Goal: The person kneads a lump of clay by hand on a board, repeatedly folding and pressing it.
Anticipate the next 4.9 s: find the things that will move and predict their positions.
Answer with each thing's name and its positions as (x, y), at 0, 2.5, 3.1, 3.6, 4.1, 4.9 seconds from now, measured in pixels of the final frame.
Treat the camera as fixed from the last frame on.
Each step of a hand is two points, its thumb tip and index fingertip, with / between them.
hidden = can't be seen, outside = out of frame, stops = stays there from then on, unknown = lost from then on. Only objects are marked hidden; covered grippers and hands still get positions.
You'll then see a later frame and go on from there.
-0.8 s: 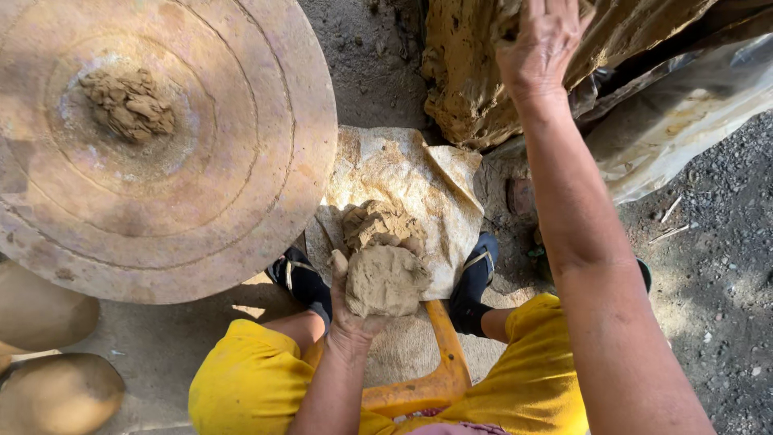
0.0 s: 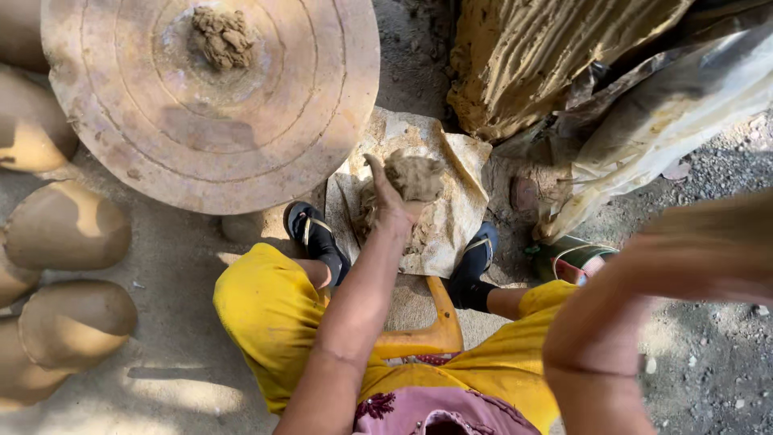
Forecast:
large grey-brown clay lump: (414, 178) (438, 235) (415, 193) (471, 201) (441, 197) (428, 204)
left hand: (367, 159)/(402, 152) (421, 201)/(444, 206) (364, 157)/(425, 157) (356, 142)/(413, 116) (434, 188)/(447, 183) (419, 189)/(412, 168)
right hand: (524, 176)/(530, 152) (673, 10)/outside (679, 150)/(689, 120) (480, 251)/(502, 150) (463, 195)/(471, 163) (450, 185)/(451, 166)

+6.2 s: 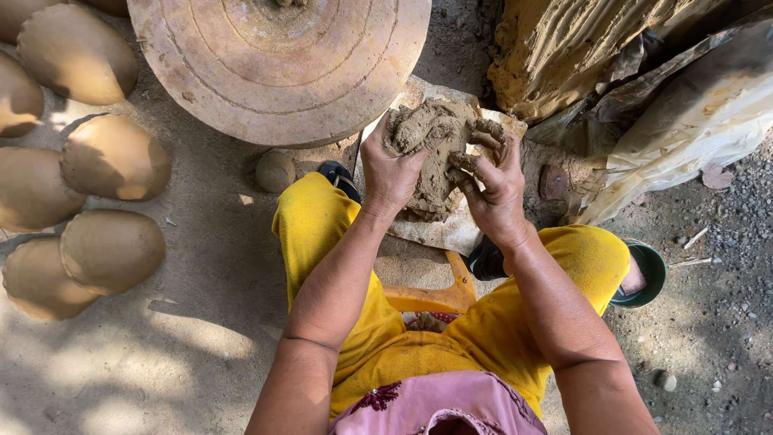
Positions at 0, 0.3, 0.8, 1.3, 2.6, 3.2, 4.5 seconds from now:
large grey-brown clay lump: (435, 147) (436, 148) (439, 149) (426, 148) (489, 134) (428, 129) (433, 134)
left hand: (428, 149)/(388, 120) (432, 140)/(413, 120) (438, 149)/(386, 120) (420, 133)/(406, 116) (483, 203)/(450, 102) (417, 131)/(389, 95) (429, 141)/(396, 101)
right hand: (453, 175)/(452, 155) (457, 171)/(459, 145) (454, 186)/(451, 145) (455, 204)/(450, 177) (517, 145)/(539, 119) (636, 131)/(628, 124) (477, 187)/(485, 176)

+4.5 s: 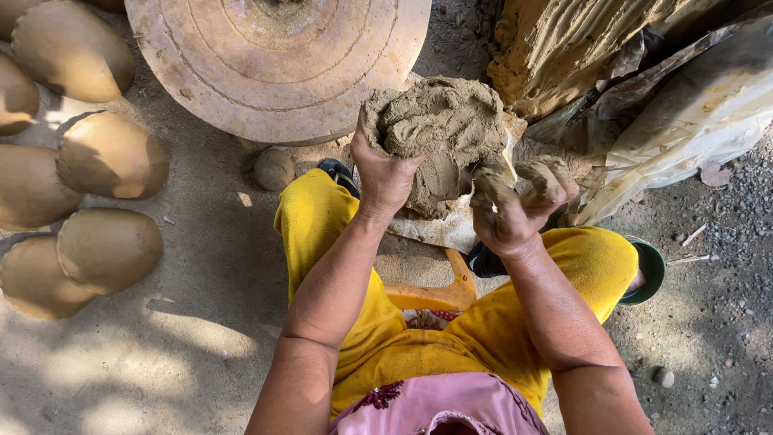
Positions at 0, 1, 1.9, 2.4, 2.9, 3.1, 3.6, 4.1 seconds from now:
large grey-brown clay lump: (440, 135) (512, 96) (424, 136) (418, 155) (428, 149) (427, 155) (426, 145) (503, 145)
translucent plastic sheet: (688, 118) (688, 118) (688, 118) (688, 118) (698, 102) (666, 103) (716, 106) (716, 106)
left hand: (435, 142)/(402, 102) (504, 107)/(497, 43) (424, 129)/(391, 90) (418, 155)/(389, 114) (429, 154)/(402, 118) (431, 160)/(408, 124) (422, 142)/(395, 110) (475, 141)/(438, 111)
right hand: (481, 188)/(491, 178) (503, 183)/(500, 169) (621, 150)/(599, 128) (729, 105)/(729, 108) (716, 86)/(730, 78) (661, 105)/(680, 81) (620, 191)/(667, 145) (525, 151)/(541, 104)

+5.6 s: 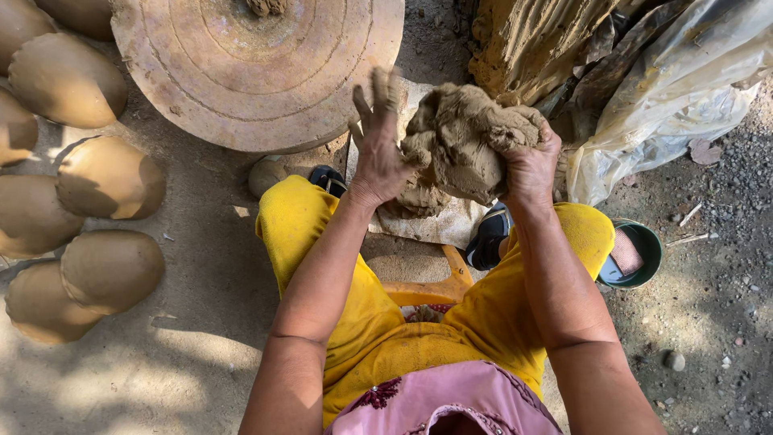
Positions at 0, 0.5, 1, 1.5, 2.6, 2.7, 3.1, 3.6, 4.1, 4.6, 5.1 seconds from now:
large grey-brown clay lump: (469, 140) (455, 166) (423, 155) (422, 151) (459, 140) (458, 138) (443, 144) (418, 151) (415, 155) (428, 159) (436, 182)
left hand: (427, 171)/(394, 79) (440, 191)/(409, 119) (411, 148)/(401, 130) (409, 143)/(365, 118) (454, 162)/(394, 104) (453, 159)/(407, 112) (426, 135)/(411, 119) (403, 143)/(391, 124) (416, 145)/(393, 127) (433, 167)/(417, 141) (424, 181)/(440, 158)
right hand: (496, 133)/(514, 111) (486, 165)/(492, 127) (536, 104)/(547, 78) (494, 137)/(511, 101) (483, 141)/(496, 122) (481, 140)/(493, 121) (526, 139)/(487, 122) (477, 134)/(475, 115) (456, 174)/(430, 160) (478, 166)/(480, 166) (459, 181)/(441, 170)

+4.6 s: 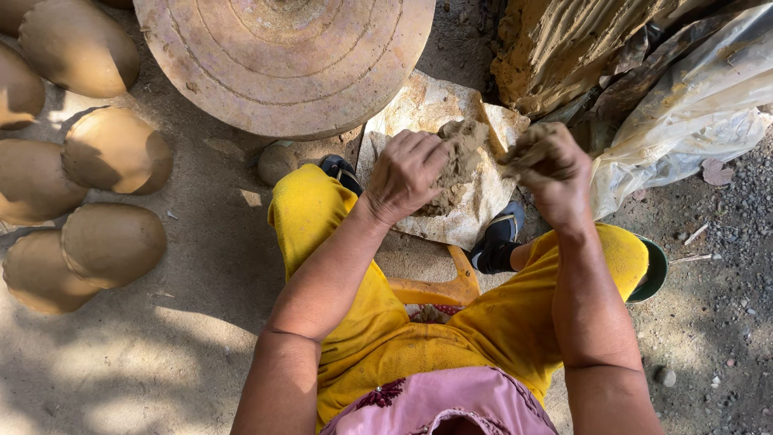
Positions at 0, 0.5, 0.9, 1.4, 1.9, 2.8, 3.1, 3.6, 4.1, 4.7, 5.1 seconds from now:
large grey-brown clay lump: (452, 157) (459, 182) (465, 189) (462, 199) (443, 186) (425, 152) (432, 138) (487, 145) (470, 163) (460, 139) (503, 131)
left hand: (455, 166)/(443, 138) (446, 181)/(471, 159) (453, 186)/(480, 177) (453, 199)/(472, 191) (441, 204)/(427, 156) (415, 149)/(337, 94) (414, 146)/(350, 96) (476, 202)/(482, 104) (476, 157)/(467, 128) (430, 118)/(400, 121) (433, 131)/(433, 97)
right hand: (503, 170)/(507, 169) (481, 183)/(466, 170) (491, 199)/(475, 169) (490, 211)/(464, 189) (508, 177)/(494, 155) (482, 206)/(480, 211) (550, 56)/(547, 14) (555, 143)/(536, 92) (482, 135)/(486, 117) (479, 168)/(493, 118) (530, 135)/(542, 119)

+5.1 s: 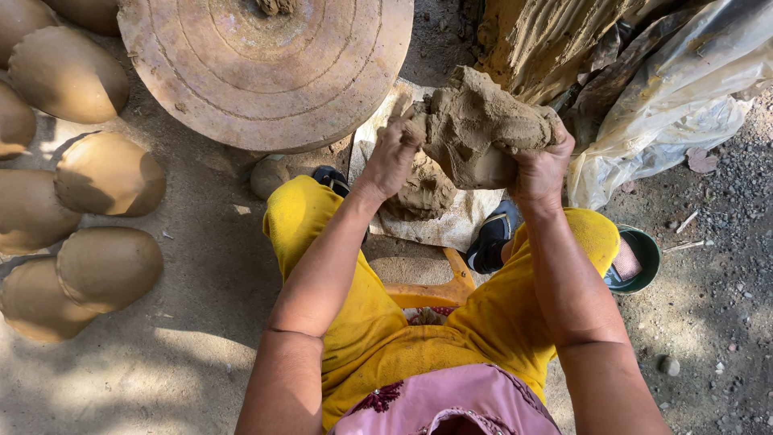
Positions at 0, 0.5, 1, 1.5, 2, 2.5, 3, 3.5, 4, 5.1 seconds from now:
large grey-brown clay lump: (481, 130) (453, 169) (446, 141) (466, 143) (464, 173) (431, 146) (442, 147) (459, 159) (445, 169) (467, 135)
left hand: (413, 136)/(413, 103) (461, 184)/(421, 129) (413, 122)/(412, 117) (432, 133)/(434, 119) (451, 186)/(459, 113) (417, 124)/(416, 121) (401, 119)/(416, 111) (393, 161)/(417, 103) (459, 183)/(431, 138) (433, 192)/(434, 109)
right hand: (507, 132)/(516, 116) (450, 167)/(461, 155) (443, 184)/(512, 104) (495, 136)/(508, 113) (475, 156)/(482, 146) (491, 174)/(533, 77) (461, 171)/(480, 122) (485, 155)/(495, 148) (461, 183)/(470, 154) (504, 144)/(510, 119)

